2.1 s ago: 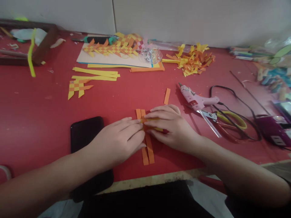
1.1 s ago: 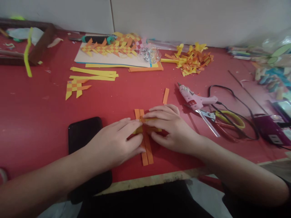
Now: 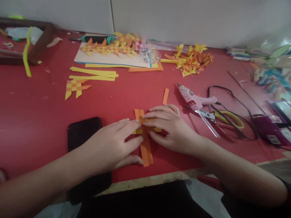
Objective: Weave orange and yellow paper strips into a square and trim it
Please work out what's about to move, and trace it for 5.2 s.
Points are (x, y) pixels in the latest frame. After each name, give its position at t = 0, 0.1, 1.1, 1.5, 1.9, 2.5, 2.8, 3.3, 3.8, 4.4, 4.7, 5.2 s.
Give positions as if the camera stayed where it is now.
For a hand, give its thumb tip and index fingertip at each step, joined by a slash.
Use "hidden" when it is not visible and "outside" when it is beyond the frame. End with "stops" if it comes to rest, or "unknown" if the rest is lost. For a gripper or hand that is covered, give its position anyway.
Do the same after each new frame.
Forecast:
pink hot glue gun: (193, 99) (193, 99) (191, 99) (217, 109) (202, 114) (176, 123) (175, 123) (170, 121) (202, 93) (193, 93) stops
right hand: (151, 129)/(144, 127) (151, 129)/(144, 127) (206, 101)/(195, 93) (208, 107)/(201, 108) unknown

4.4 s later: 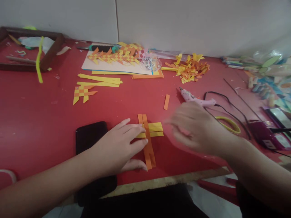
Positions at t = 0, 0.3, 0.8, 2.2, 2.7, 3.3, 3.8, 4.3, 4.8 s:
left hand: (147, 169)/(146, 142) (146, 170)/(143, 143) (146, 171)/(145, 143) (147, 171)/(143, 144) (145, 175)/(143, 144) stops
right hand: (174, 124)/(167, 126) (149, 136)/(145, 140) (147, 134)/(147, 138) (153, 137)/(147, 124) (156, 135)/(148, 128) (157, 144)/(147, 140) (156, 140)/(148, 140) (155, 141)/(150, 140) (154, 135)/(158, 136)

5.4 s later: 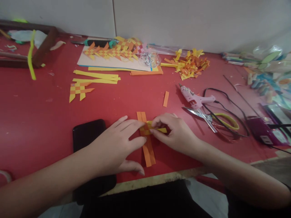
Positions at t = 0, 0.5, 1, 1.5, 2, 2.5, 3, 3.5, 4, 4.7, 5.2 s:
right hand: (153, 129)/(154, 129) (154, 141)/(151, 122) (156, 118)/(153, 114) (149, 123)/(148, 117) (148, 123)/(148, 118) (156, 119)/(149, 121) (149, 128)/(157, 132) (149, 128)/(157, 133) (148, 129)/(158, 133) (148, 129)/(157, 132) (156, 127)/(163, 132)

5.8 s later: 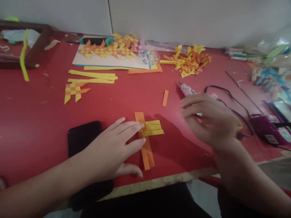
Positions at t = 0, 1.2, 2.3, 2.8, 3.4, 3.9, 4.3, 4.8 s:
pink hot glue gun: (191, 94) (183, 115) (191, 97) stops
left hand: (143, 175)/(144, 142) (148, 179)/(147, 144) (147, 177)/(144, 141) (148, 176)/(145, 141) (148, 182)/(145, 138) (148, 182)/(147, 139) (151, 189)/(148, 138) (136, 141)/(146, 137)
right hand: (182, 112)/(181, 116) (179, 117)/(176, 114) (200, 102)/(195, 93) (151, 124)/(147, 125) stops

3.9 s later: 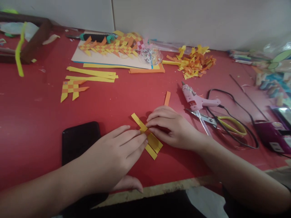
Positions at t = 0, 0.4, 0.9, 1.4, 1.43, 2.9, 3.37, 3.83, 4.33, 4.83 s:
pink hot glue gun: (194, 99) (194, 99) (194, 99) (194, 99) (194, 99) (194, 99) (193, 99) (199, 124) (181, 123) (181, 123)
left hand: (146, 190)/(146, 143) (150, 201)/(147, 142) (135, 145)/(146, 141) (137, 151)/(146, 144) (137, 151)/(146, 144) (138, 151)/(147, 140) (136, 153)/(147, 141) (135, 152)/(145, 142) stops
right hand: (151, 128)/(146, 129) (149, 129)/(148, 129) (150, 127)/(147, 128) (149, 127)/(147, 128) (149, 127)/(147, 128) (167, 122)/(159, 112) (204, 105)/(196, 96) (198, 131)/(192, 128) (182, 129)/(185, 131) (184, 129)/(188, 130)

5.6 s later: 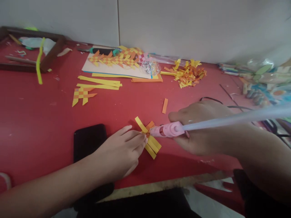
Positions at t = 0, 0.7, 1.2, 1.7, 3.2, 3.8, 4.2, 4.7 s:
pink hot glue gun: (167, 130) (184, 113) (192, 104) stops
left hand: (139, 153)/(148, 141) (137, 153)/(147, 142) (138, 153)/(144, 145) (138, 153)/(145, 143) (139, 146)/(147, 140) (137, 145)/(141, 143) (138, 148)/(142, 147) (138, 153)/(145, 147)
right hand: (176, 131)/(189, 132) (183, 110)/(175, 102) (151, 128)/(144, 130) (156, 138)/(149, 137) (154, 147)/(150, 140) (147, 147)/(146, 143) (147, 146)/(147, 144) (150, 145)/(151, 146)

